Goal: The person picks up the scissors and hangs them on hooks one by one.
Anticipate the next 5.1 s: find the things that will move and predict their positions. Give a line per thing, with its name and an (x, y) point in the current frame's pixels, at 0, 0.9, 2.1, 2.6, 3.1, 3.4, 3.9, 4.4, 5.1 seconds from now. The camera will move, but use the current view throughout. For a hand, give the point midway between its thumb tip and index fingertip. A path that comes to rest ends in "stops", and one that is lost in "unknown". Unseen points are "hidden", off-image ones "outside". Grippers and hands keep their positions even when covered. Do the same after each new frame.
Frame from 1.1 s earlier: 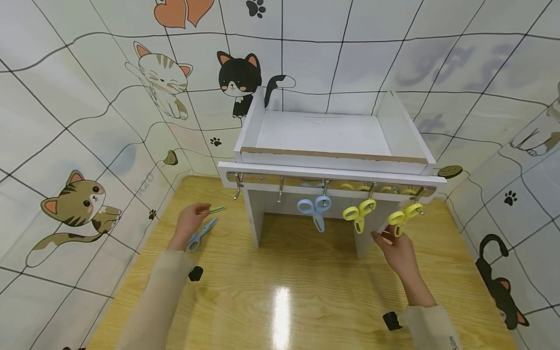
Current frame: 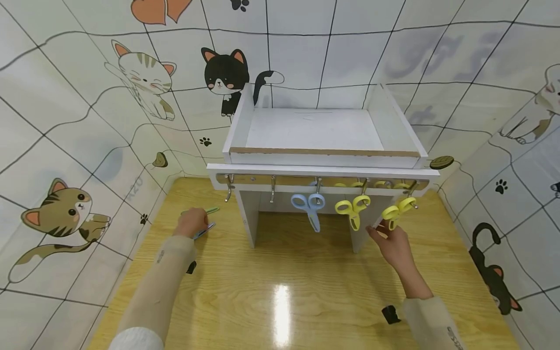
light blue scissors: (200, 233) (201, 234) (230, 230) (241, 210) (251, 207) (260, 208) (272, 208) stops
left hand: (210, 228) (208, 216) (206, 215) (222, 212) (240, 219) (253, 227) (235, 228) (212, 210) (201, 201)

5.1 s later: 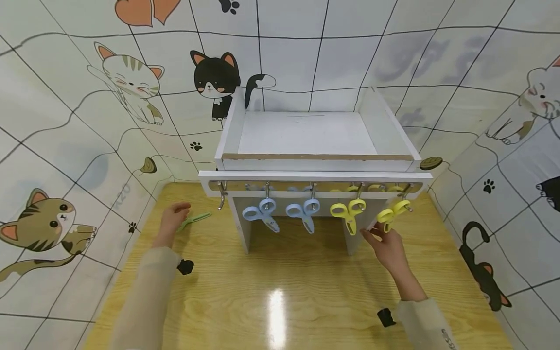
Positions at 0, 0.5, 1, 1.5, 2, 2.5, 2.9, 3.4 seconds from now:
light green scissors: (190, 221) (190, 221) (189, 219) (189, 221) (193, 209) (172, 211) (173, 216) (198, 212)
left hand: (192, 206) (210, 214) (207, 222) (204, 216) (187, 196) (150, 211) (150, 222) (177, 221)

